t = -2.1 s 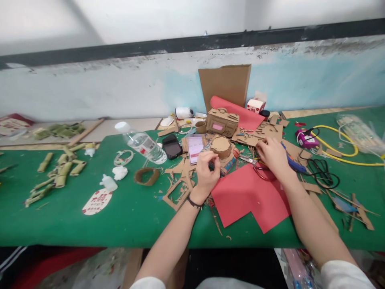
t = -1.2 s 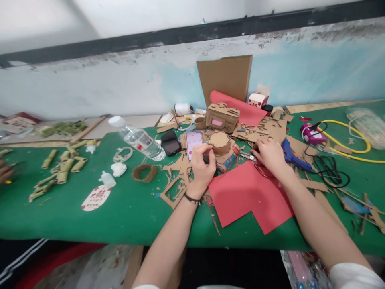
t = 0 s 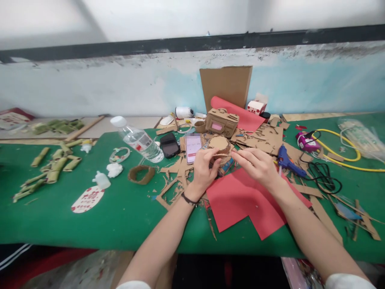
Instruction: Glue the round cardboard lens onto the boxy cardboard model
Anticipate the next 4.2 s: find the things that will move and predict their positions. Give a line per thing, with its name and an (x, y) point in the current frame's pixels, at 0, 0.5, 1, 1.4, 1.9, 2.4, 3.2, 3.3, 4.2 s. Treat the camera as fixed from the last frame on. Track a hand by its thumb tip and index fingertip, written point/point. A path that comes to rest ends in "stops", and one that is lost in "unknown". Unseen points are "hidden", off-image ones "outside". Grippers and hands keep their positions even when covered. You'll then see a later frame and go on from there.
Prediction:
cardboard camera model with round lens and blue trim: (220, 154) (220, 154) (220, 154) (220, 154) (218, 154) (217, 153) (230, 149) (230, 150) (219, 148)
left hand: (219, 160)/(218, 151) (219, 161)/(218, 157) (223, 162)/(226, 161) (214, 155)/(211, 144) (224, 157)/(209, 137) (219, 157)/(212, 138) (211, 152)/(206, 135) (210, 151)/(215, 138) (205, 145)/(221, 144)
right hand: (241, 160)/(228, 155) (236, 164)/(224, 161) (237, 161)/(231, 159) (252, 147)/(249, 143) (226, 163)/(223, 146) (218, 156)/(214, 148) (249, 146)/(259, 128) (251, 145)/(258, 129) (230, 158)/(235, 137)

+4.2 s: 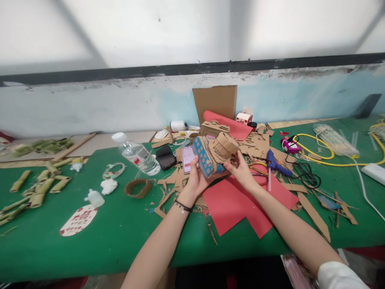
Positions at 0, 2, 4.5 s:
cardboard camera model with round lens and blue trim: (214, 155) (225, 164) (223, 170)
left hand: (201, 154)/(215, 152) (215, 161)/(210, 154) (199, 160)/(191, 148)
right hand: (223, 163)/(227, 145) (250, 158)/(246, 154) unknown

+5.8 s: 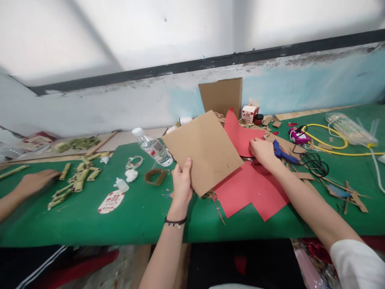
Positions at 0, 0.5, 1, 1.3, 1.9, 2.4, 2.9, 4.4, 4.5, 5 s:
square cardboard sheet: (203, 152) (220, 157) (243, 160) (242, 157) (246, 134) (220, 126) (216, 131) (214, 132) (211, 131) (198, 118)
red-handled scissors: (259, 161) (259, 161) (259, 161) (259, 161) (259, 161) (259, 161) (259, 161) (256, 158) (262, 155) (273, 145)
curled red paper sheet: (242, 136) (252, 135) stops
blue hot glue gun: (283, 153) (283, 153) (283, 153) (283, 153) (283, 153) (283, 153) (281, 149) (286, 138) stops
left hand: (190, 158)/(189, 155) (203, 157)/(198, 150) (230, 152)/(225, 141) (231, 153)/(224, 141) (231, 155)/(230, 151) (193, 142)/(201, 137) (198, 143)/(205, 139) (201, 143)/(201, 138) (203, 145)/(200, 138) (191, 140)/(190, 132)
right hand: (250, 147)/(250, 147) (253, 140)/(250, 139) (255, 148)/(250, 143) (257, 149)/(253, 143) (275, 129)/(263, 133) (288, 142)/(289, 144) (285, 158)/(288, 157) (267, 165)/(263, 157) (270, 163)/(269, 155) (276, 156)/(276, 156)

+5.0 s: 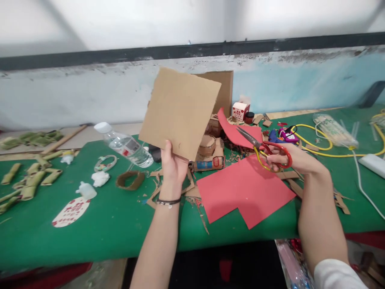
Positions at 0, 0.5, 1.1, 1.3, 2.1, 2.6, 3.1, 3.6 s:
square cardboard sheet: (180, 112) (192, 101) (227, 100) (228, 102) (233, 102) (244, 104) stops
red-handled scissors: (263, 149) (249, 142) (234, 149) (235, 147) (241, 149) (246, 150) stops
left hand: (170, 138)/(170, 129) (185, 115)/(168, 106) (211, 107)/(191, 91) (217, 111)/(206, 102) (218, 113)/(205, 101) (225, 117)/(212, 104) (226, 116)/(213, 104) (227, 117)/(216, 106)
right hand: (266, 158)/(265, 158) (252, 146)/(239, 147) (243, 161)/(228, 156) (243, 157)/(229, 155) (241, 149)/(231, 154) (244, 146)/(236, 158) (243, 146)/(239, 160) (245, 146)/(236, 160)

